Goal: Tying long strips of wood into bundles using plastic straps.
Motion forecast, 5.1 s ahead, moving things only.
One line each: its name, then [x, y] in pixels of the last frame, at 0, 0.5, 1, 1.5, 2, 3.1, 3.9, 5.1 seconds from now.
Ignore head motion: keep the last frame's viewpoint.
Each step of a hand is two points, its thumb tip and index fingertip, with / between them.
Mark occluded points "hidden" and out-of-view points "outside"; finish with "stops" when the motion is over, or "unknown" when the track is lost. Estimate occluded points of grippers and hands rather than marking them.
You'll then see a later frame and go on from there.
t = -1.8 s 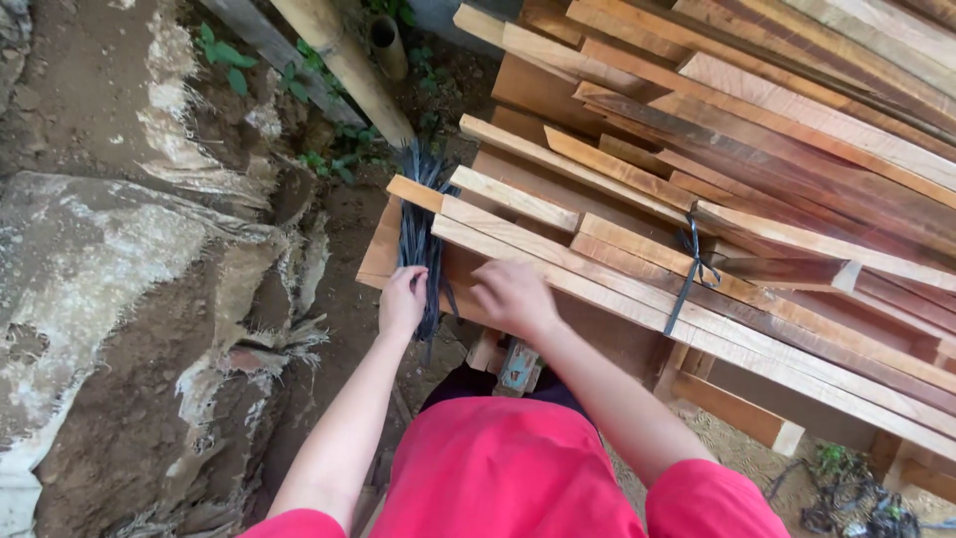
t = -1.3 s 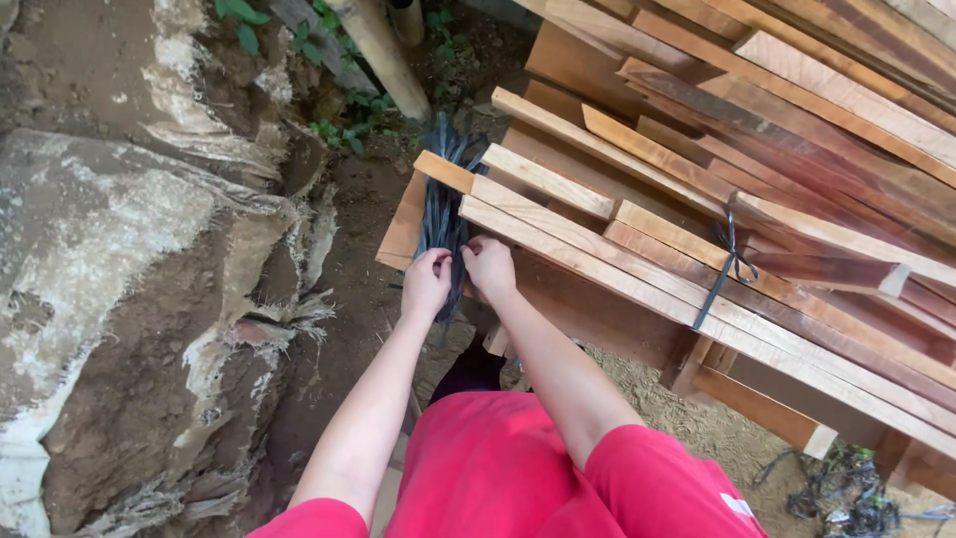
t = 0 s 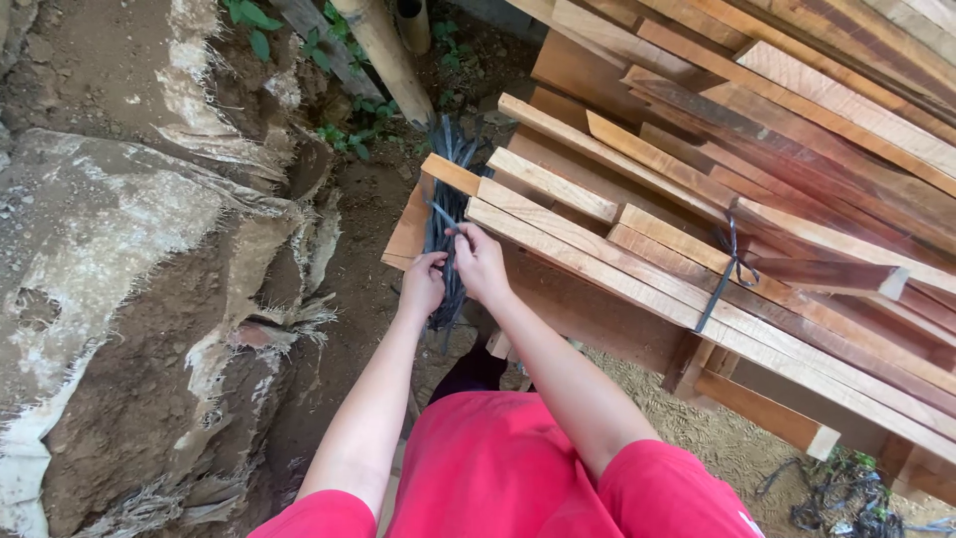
dark plastic strap: [448, 221] [553, 191] [637, 235] [477, 248] [450, 263] [481, 265] [766, 170] [917, 429]
left hand: [432, 270]/[448, 257] [434, 270]/[448, 257] [460, 260]/[459, 261] [477, 261]/[487, 263] [420, 277]/[431, 272] [476, 273]/[471, 270] [467, 271]/[461, 273] outside/[942, 375]
right hand: [460, 242]/[444, 235] [558, 173]/[549, 170] [637, 157]/[625, 170] [504, 266]/[496, 268] [472, 253]/[465, 273] [491, 273]/[486, 281] [747, 203]/[726, 211] [918, 472]/[889, 450]

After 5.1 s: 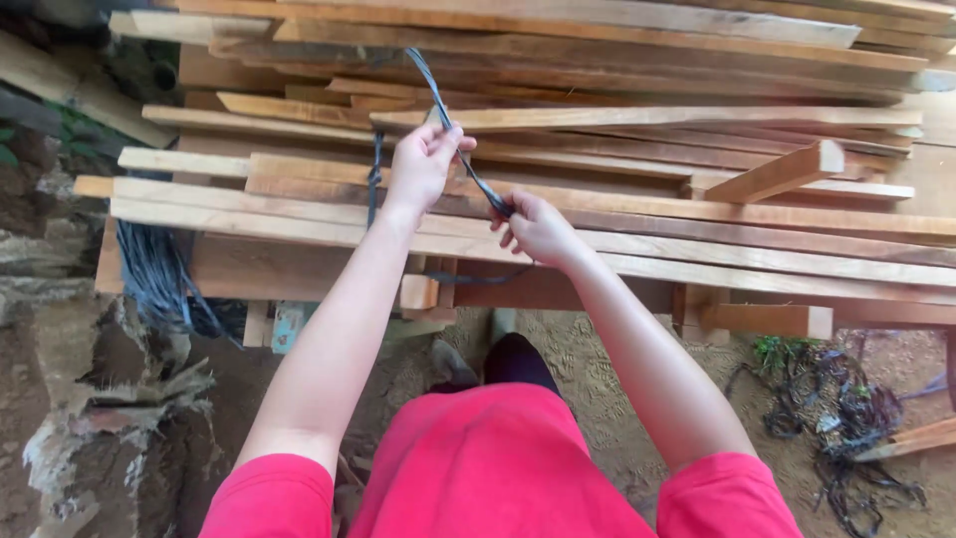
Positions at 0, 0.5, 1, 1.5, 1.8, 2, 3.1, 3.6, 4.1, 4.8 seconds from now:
dark plastic strap: [481, 182] [636, 186] [658, 216] [604, 319] [593, 321] [671, 359] [622, 189] [671, 198] [666, 221] [663, 160]
left hand: [463, 129]/[462, 125] [643, 138]/[638, 144] [665, 248]/[653, 250] [595, 178]/[593, 182] [607, 175]/[597, 173] [625, 182]/[595, 190] [654, 136]/[655, 147] [679, 188]/[680, 195] [641, 200]/[645, 198] [659, 176]/[661, 181]
right hand: [518, 222]/[494, 216] [657, 193]/[635, 185] [658, 164]/[648, 160] [598, 288]/[591, 298] [609, 284]/[596, 291] [593, 280]/[581, 288] [604, 314]/[606, 319] [663, 209]/[657, 188] [668, 184]/[661, 186] [678, 243]/[680, 267]

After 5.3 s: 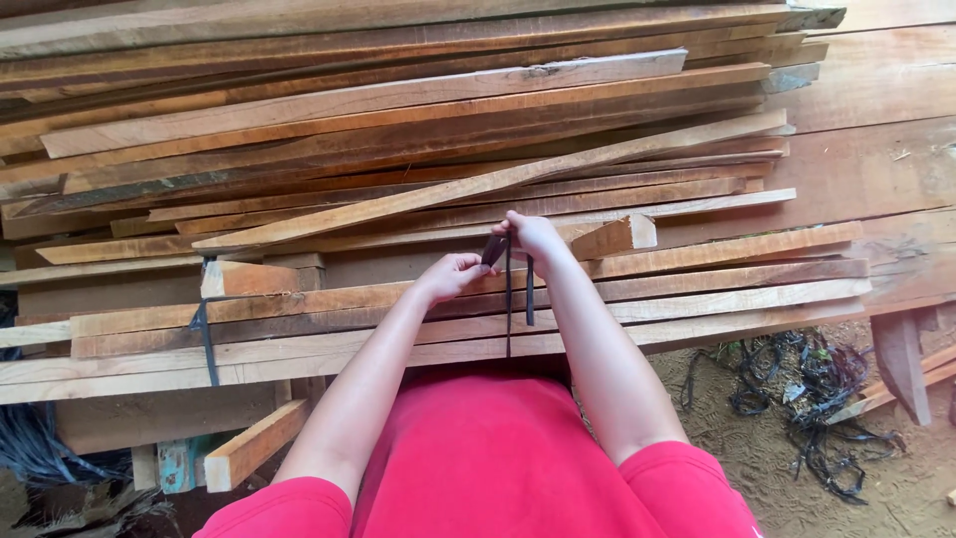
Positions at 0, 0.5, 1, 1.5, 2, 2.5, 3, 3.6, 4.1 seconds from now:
dark plastic strap: [508, 276] [499, 287] [495, 253] [490, 260] [497, 266] [497, 264] [494, 264] [486, 275] [484, 278]
left hand: [490, 268]/[494, 274] [493, 266]/[494, 269] [496, 266]/[497, 267] [480, 249]/[480, 267] [491, 255]/[491, 265] stops
right hand: [512, 210]/[503, 224] [516, 269]/[508, 273] [503, 268]/[497, 265] [499, 263]/[492, 269] [497, 258]/[488, 273] [491, 260]/[499, 266] [495, 273]/[491, 271] [485, 294]/[485, 295] [488, 287]/[487, 286]

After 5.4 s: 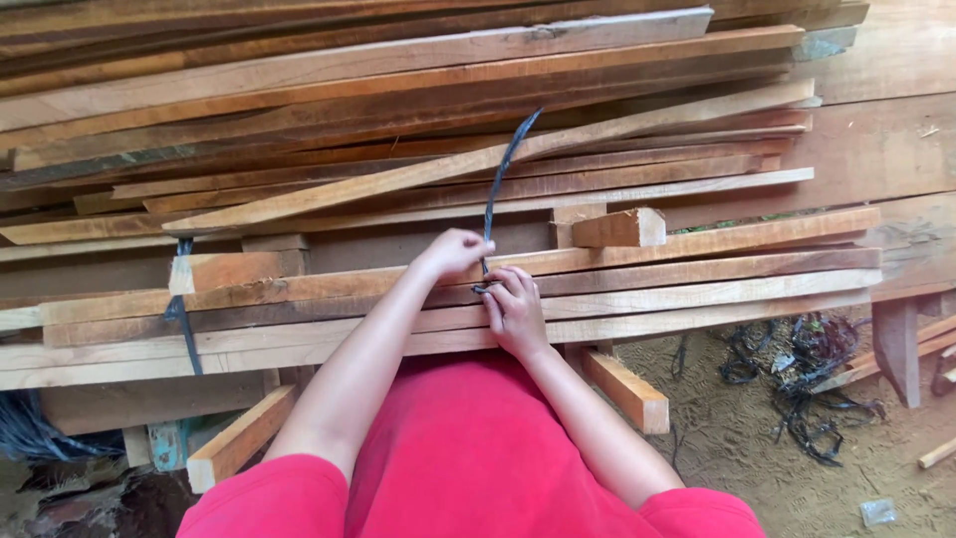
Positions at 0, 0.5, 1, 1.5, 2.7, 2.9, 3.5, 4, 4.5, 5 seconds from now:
dark plastic strap: [485, 266] [486, 253] [491, 261] [487, 261] [489, 244] [490, 243] [489, 261] stops
left hand: [490, 249]/[486, 256] [481, 252]/[484, 252] [495, 236]/[496, 243] [485, 226]/[492, 240] [483, 247]/[493, 254] [489, 247]/[494, 255] [497, 267]/[494, 260] [495, 256]/[490, 253] stops
right hand: [483, 293]/[484, 297] [496, 215]/[483, 233] [490, 285]/[484, 289] [488, 287]/[484, 300] [493, 220]/[483, 241] [491, 234]/[486, 258] [490, 293]/[484, 299] [488, 293]/[484, 303] [504, 231]/[494, 251] [487, 290]/[495, 263]

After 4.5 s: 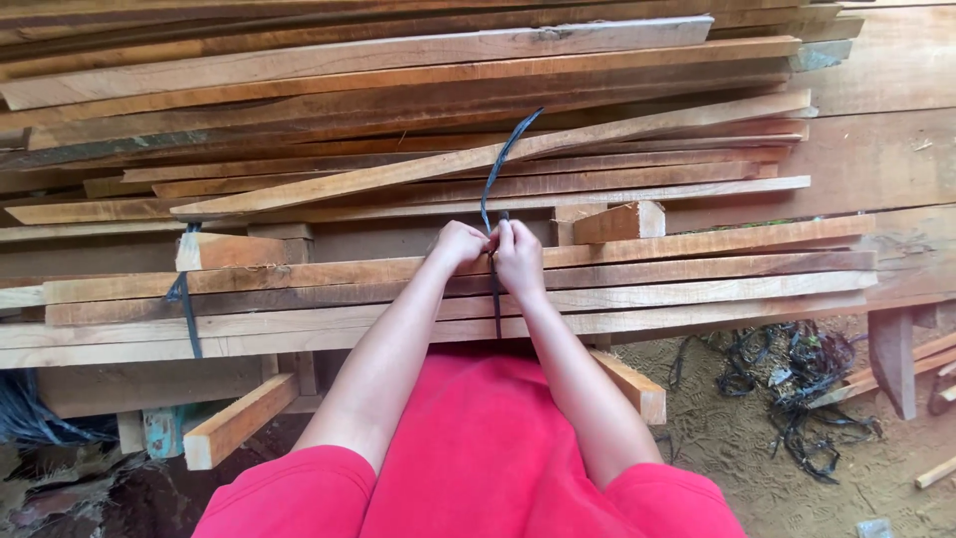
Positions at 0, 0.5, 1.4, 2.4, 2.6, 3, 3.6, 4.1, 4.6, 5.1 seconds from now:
left hand: [489, 249]/[492, 246] [492, 250]/[490, 249] [479, 198]/[477, 206] [463, 251]/[469, 251] [464, 253]/[466, 250] [485, 247]/[489, 245] [486, 249]/[486, 248] [487, 250]/[482, 244] [490, 250]/[481, 250] [493, 244]/[486, 246]
right hand: [501, 222]/[491, 241] [483, 280]/[491, 254] [498, 235]/[487, 233] [488, 243]/[484, 249] [487, 243]/[485, 252] [487, 244]/[495, 241] [491, 248]/[487, 247] [492, 255]/[492, 260] stops

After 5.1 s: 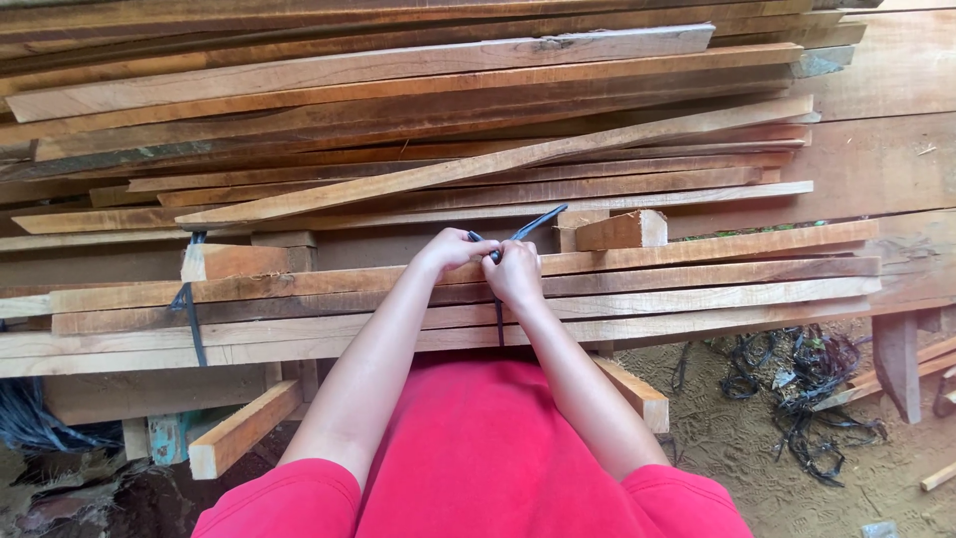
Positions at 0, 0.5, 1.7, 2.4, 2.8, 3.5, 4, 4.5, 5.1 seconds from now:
dark plastic strap: [496, 257] [495, 257] [498, 260] [493, 262] [494, 260] [492, 264] [489, 262] [497, 277] [497, 277]
left hand: [495, 250]/[488, 251] [494, 243]/[489, 249] [497, 234]/[496, 236] [491, 235]/[491, 237] [493, 232]/[493, 231] [493, 231]/[495, 234] [495, 225]/[496, 230] [404, 288]/[377, 261] [405, 291]/[382, 268]
right hand: [489, 259]/[497, 262] [497, 255]/[508, 257] [492, 269]/[490, 271] [493, 272]/[484, 270] [497, 271]/[489, 287] [496, 275]/[486, 290] [487, 271]/[477, 277] [498, 302]/[523, 265] [497, 303]/[525, 261]

